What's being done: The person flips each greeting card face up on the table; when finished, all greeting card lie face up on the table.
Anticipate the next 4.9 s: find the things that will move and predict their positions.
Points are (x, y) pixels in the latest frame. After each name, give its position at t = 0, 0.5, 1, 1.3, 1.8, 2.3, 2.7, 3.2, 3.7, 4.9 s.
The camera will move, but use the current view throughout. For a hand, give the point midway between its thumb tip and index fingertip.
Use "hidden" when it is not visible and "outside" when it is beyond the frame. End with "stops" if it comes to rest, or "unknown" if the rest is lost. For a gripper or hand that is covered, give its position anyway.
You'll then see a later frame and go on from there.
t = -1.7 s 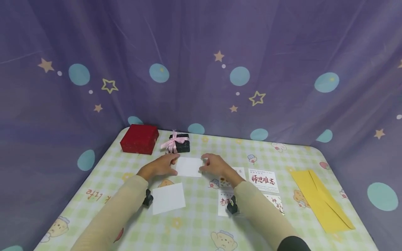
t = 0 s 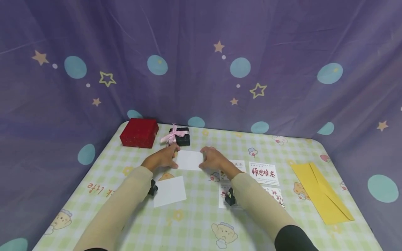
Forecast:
white greeting card with red calligraphy: (190, 160) (189, 160) (190, 160) (190, 160) (189, 152) (188, 151) (191, 150) (195, 157) (198, 162) (202, 168)
left hand: (174, 158) (175, 158) (175, 158) (174, 156) (174, 153) (172, 147) (175, 147) (179, 152) (183, 158) (186, 164)
right hand: (195, 158) (195, 159) (195, 156) (196, 155) (195, 149) (196, 149) (199, 149) (203, 153) (205, 157) (208, 163)

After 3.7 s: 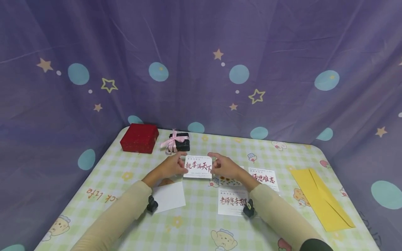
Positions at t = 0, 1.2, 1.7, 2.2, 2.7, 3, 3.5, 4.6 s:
white greeting card with red calligraphy: (198, 167) (201, 173) stops
left hand: (183, 162) (186, 169) (186, 170) (187, 169) (183, 170) (174, 173) (165, 181) (156, 196)
right hand: (205, 162) (207, 167) (207, 168) (207, 168) (207, 166) (202, 166) (184, 176) (176, 185)

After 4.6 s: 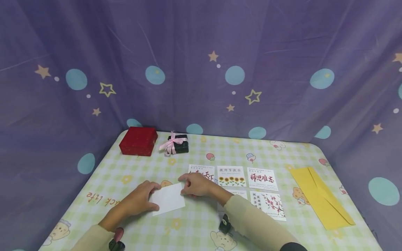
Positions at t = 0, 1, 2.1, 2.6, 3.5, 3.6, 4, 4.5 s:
greeting card with pink carnations: (168, 199) (168, 198) (168, 198) (167, 181) (174, 172) (174, 173) (177, 179) (185, 187)
left hand: (156, 198) (155, 199) (155, 192) (149, 181) (156, 176) (157, 176) (159, 180) (168, 187)
right hand: (175, 187) (174, 188) (173, 188) (176, 176) (183, 171) (184, 171) (187, 175) (195, 181)

